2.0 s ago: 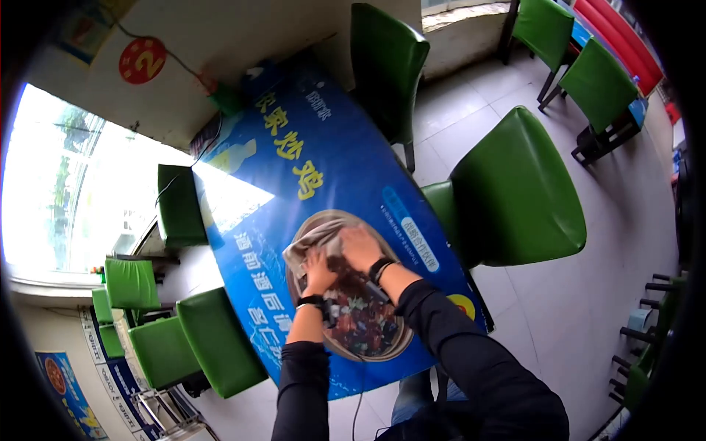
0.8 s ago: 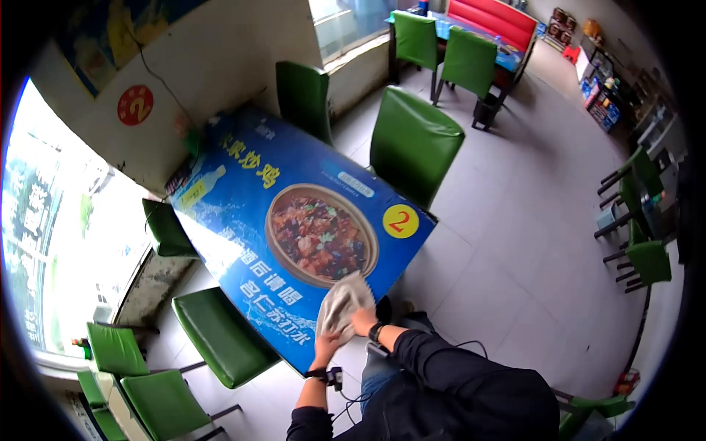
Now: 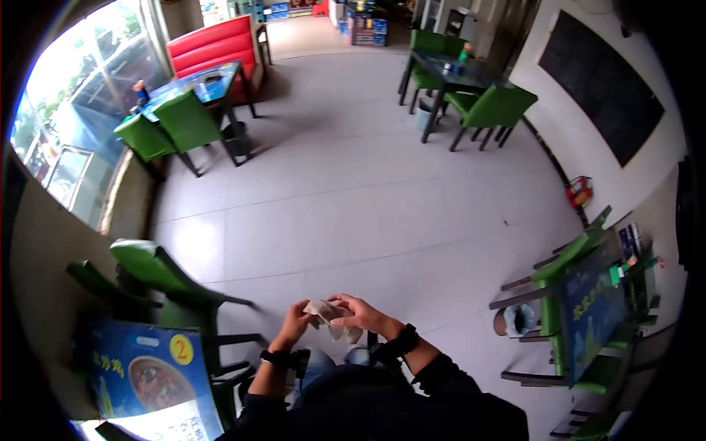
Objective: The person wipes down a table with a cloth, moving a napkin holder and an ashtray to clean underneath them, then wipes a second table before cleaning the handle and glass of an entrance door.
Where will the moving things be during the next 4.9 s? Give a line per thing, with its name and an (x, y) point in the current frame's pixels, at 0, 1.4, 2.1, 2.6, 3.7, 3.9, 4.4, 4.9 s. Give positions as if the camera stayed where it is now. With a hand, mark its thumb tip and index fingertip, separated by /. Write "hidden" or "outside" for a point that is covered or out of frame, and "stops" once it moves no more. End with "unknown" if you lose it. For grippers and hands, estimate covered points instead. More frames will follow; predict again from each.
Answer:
beige cleaning cloth: (330, 316) (372, 73) (384, 40) (380, 28) (390, 17) (398, 15) (422, 19) (447, 26)
left hand: (315, 314)/(319, 309) (356, 66)/(357, 74) (375, 39)/(376, 44) (377, 28)/(376, 29) (387, 15)/(388, 16) (395, 13)/(396, 15) (418, 17)/(419, 17) (445, 23)/(445, 24)
right hand: (335, 320)/(327, 305) (384, 75)/(384, 74) (392, 38)/(389, 40) (382, 25)/(380, 26) (393, 17)/(393, 17) (401, 16)/(401, 17) (428, 21)/(428, 21) (452, 29)/(452, 29)

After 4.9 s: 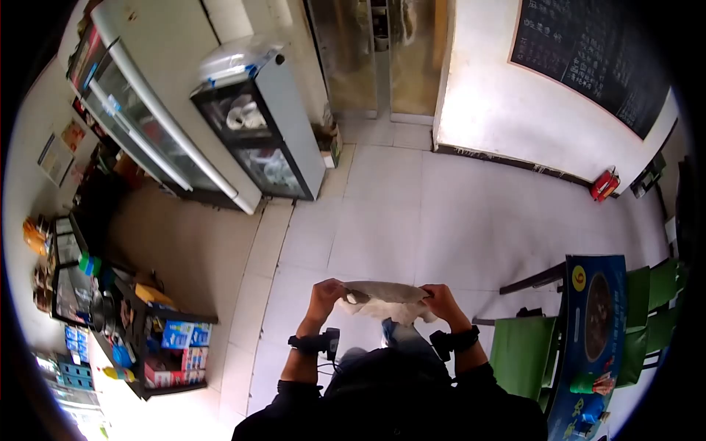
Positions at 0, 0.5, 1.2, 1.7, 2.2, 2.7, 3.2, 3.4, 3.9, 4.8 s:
beige cleaning cloth: (384, 300) (370, 162) (382, 55) (377, 39) (364, 19) (321, 16) (303, 32) (290, 23) (287, 13) (256, 23)
translucent metal-framed swing door: (344, 57) (344, 57) (344, 57) (344, 57) (324, 3) (329, 5) (316, 7) (309, 5) stops
translucent metal-framed swing door: (417, 61) (417, 61) (417, 61) (417, 61) (437, 28) (417, 42) hidden hidden hidden hidden
left hand: (343, 288)/(346, 289) (339, 153)/(341, 154) (386, 61)/(383, 54) (375, 39)/(375, 36) (362, 20)/(361, 17) (322, 16)/(319, 14) (301, 32)/(298, 32) (292, 24)/(289, 24) (287, 12)/(284, 13) (248, 27)/(247, 27)
right hand: (423, 297)/(417, 290) (400, 160)/(396, 161) (385, 52)/(383, 53) (384, 30)/(387, 29) (399, 22)/(404, 15) (397, 20)/(401, 18) (334, 23)/(331, 25) (321, 19)/(318, 20) (289, 14)/(287, 15) (263, 18)/(264, 19)

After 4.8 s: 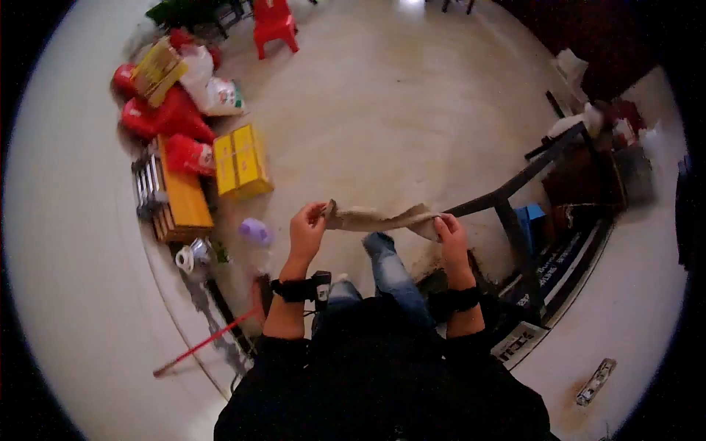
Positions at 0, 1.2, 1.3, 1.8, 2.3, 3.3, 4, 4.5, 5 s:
beige cleaning cloth: (382, 220) (434, 84) (440, 101) (303, 282) (329, 409) outside outside outside outside
left hand: (323, 213)/(323, 204) (438, 62)/(441, 63) (459, 91)/(461, 91) (316, 280)/(316, 288) (356, 411)/(352, 416) outside outside outside outside
right hand: (437, 217)/(433, 217) (434, 116)/(440, 125) (420, 134)/(433, 147) (297, 267)/(300, 291) (316, 414)/(322, 410) outside outside outside outside

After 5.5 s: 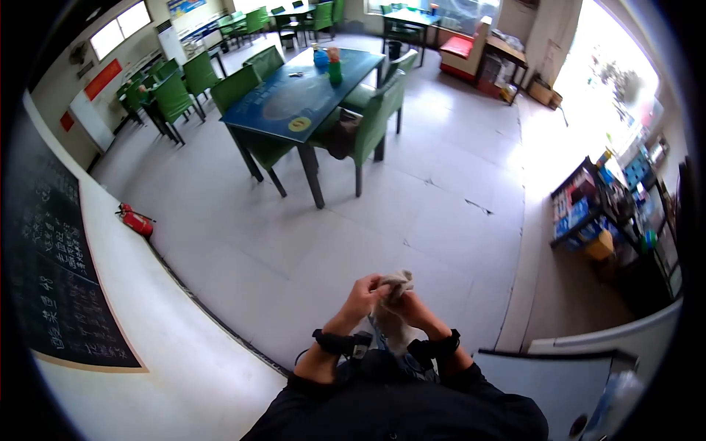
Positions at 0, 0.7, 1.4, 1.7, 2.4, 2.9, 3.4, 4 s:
beige cleaning cloth: (395, 289) (256, 191) (194, 139) (169, 136) (178, 90) (188, 77) (217, 56) (260, 38)
left hand: (387, 288)/(391, 281) (228, 191)/(231, 193) (170, 148)/(175, 149) (152, 150)/(156, 153) (168, 97)/(169, 100) (177, 81)/(179, 83) (212, 55)/(213, 57) (259, 36)/(260, 38)
right hand: (386, 302)/(386, 298) (277, 175)/(272, 177) (213, 125)/(213, 128) (182, 120)/(179, 118) (189, 83)/(187, 82) (196, 68)/(195, 68) (223, 53)/(225, 53) (265, 36)/(267, 36)

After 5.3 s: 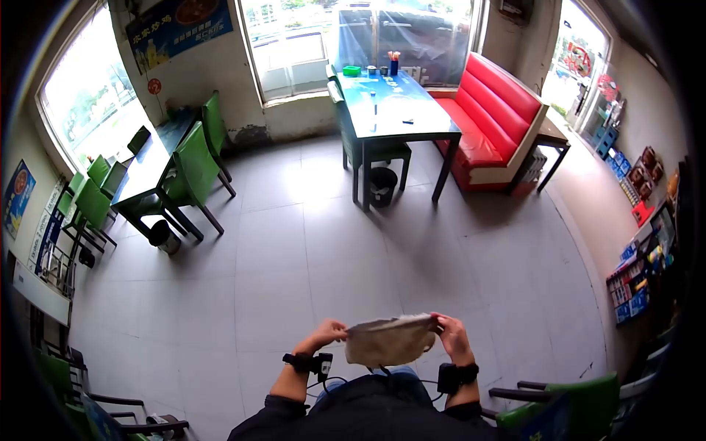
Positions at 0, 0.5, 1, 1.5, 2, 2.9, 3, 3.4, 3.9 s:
beige cleaning cloth: (388, 340) (371, 232) (428, 180) (532, 194) (566, 200) (601, 175) (602, 171) (604, 165) (611, 167)
left hand: (349, 333)/(349, 335) (333, 227)/(336, 227) (411, 172)/(409, 174) (519, 182)/(518, 189) (564, 183)/(564, 188) (596, 168)/(595, 169) (598, 165)/(597, 165) (597, 157)/(597, 157) (603, 157)/(604, 158)
right hand: (443, 319)/(434, 315) (388, 251)/(395, 251) (446, 179)/(442, 190) (545, 199)/(546, 200) (575, 213)/(575, 216) (608, 177)/(607, 179) (608, 174)/(607, 175) (614, 169)/(612, 170) (619, 175)/(619, 177)

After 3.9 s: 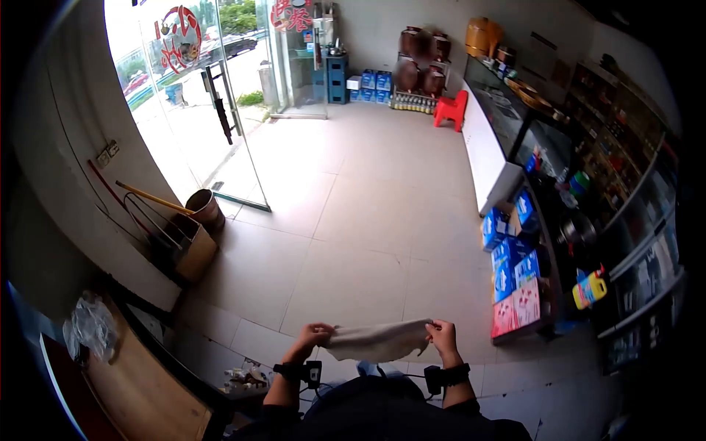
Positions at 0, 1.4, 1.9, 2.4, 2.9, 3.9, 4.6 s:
beige cleaning cloth: (377, 341) (335, 100) (318, 81) (302, 79) (295, 77) (316, 34) (315, 39)
left hand: (329, 335)/(333, 331) (339, 111)/(338, 109) (308, 90)/(310, 92) (295, 76)/(296, 77) (286, 79)/(288, 80) (311, 35)/(313, 33) (311, 41)/(315, 40)
right hand: (426, 323)/(427, 327) (341, 91)/(337, 93) (330, 70)/(330, 70) (313, 80)/(315, 80) (307, 72)/(308, 72) (317, 36)/(320, 35) (313, 38)/(319, 38)

